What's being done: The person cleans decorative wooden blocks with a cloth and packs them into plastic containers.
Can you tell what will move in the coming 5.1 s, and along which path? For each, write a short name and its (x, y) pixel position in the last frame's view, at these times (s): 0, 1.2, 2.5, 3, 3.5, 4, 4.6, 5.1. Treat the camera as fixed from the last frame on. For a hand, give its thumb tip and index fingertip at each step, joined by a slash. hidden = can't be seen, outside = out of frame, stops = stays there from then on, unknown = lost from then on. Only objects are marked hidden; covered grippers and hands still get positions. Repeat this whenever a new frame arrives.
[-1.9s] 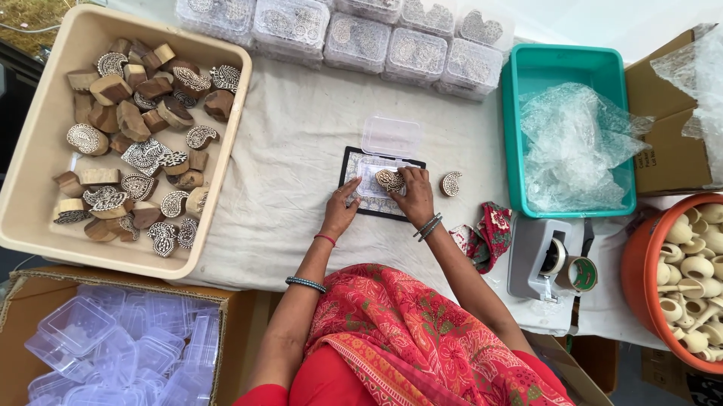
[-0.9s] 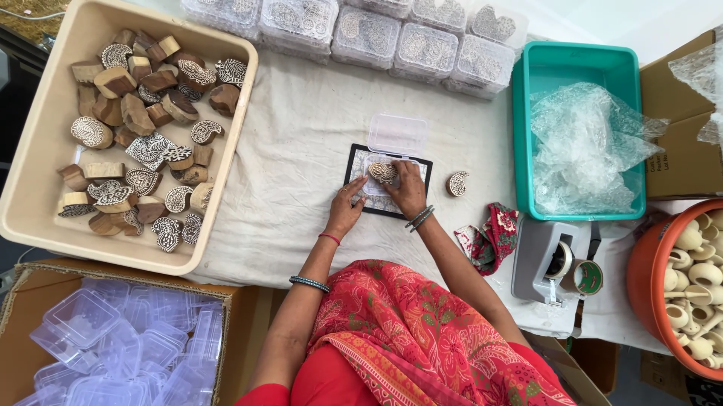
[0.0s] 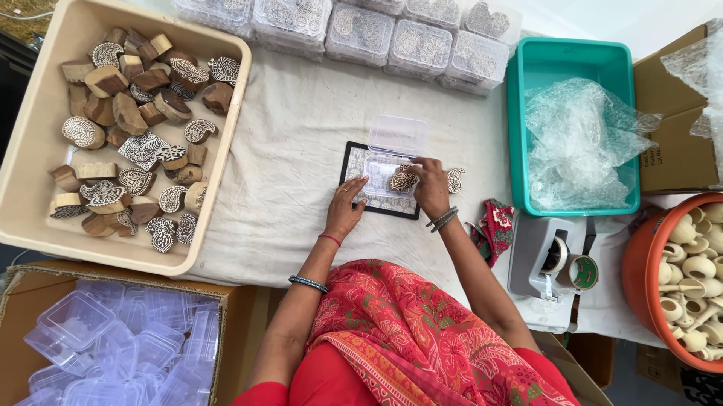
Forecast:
carved teardrop wooden block: (403, 178) (396, 176) (376, 171) stops
carved curled paisley wooden block: (454, 179) (454, 179) (456, 180) (437, 179) (404, 178) (402, 176) stops
right hand: (422, 182)/(408, 170) (390, 193)/(405, 168) (446, 193)/(463, 177) (428, 192)/(444, 175) (421, 186)/(409, 164) (397, 183)/(408, 174) (392, 187)/(400, 169) (395, 193)/(397, 168)

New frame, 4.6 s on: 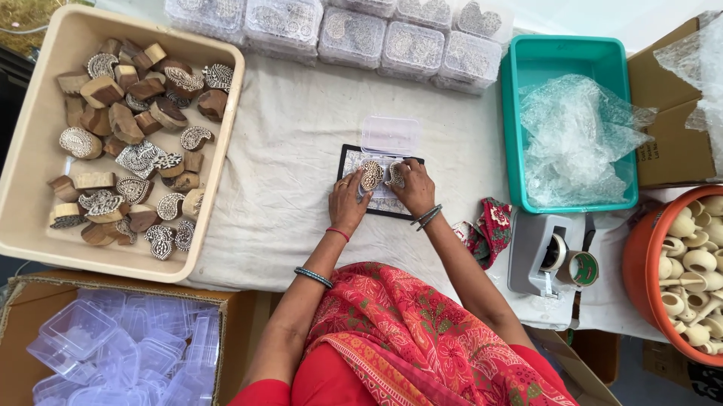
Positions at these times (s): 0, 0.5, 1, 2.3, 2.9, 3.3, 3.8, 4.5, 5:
right hand: (390, 186)/(397, 168) (393, 192)/(394, 167) (398, 188)/(398, 164) (407, 187)/(387, 172) (400, 176)/(408, 175) (409, 191)/(389, 169) (417, 142)/(430, 118) (404, 200)/(405, 185) (401, 205)/(417, 160)

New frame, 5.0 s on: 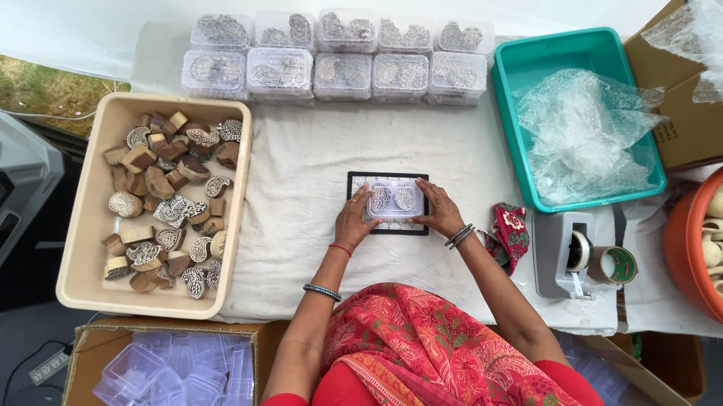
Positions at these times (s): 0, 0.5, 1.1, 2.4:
left hand: (382, 222)/(372, 190) (382, 224)/(373, 178) (380, 221)/(371, 177) (434, 332)/(430, 330)
right hand: (409, 224)/(418, 178) (410, 225)/(418, 178) (409, 221)/(419, 179) (431, 228)/(425, 200)

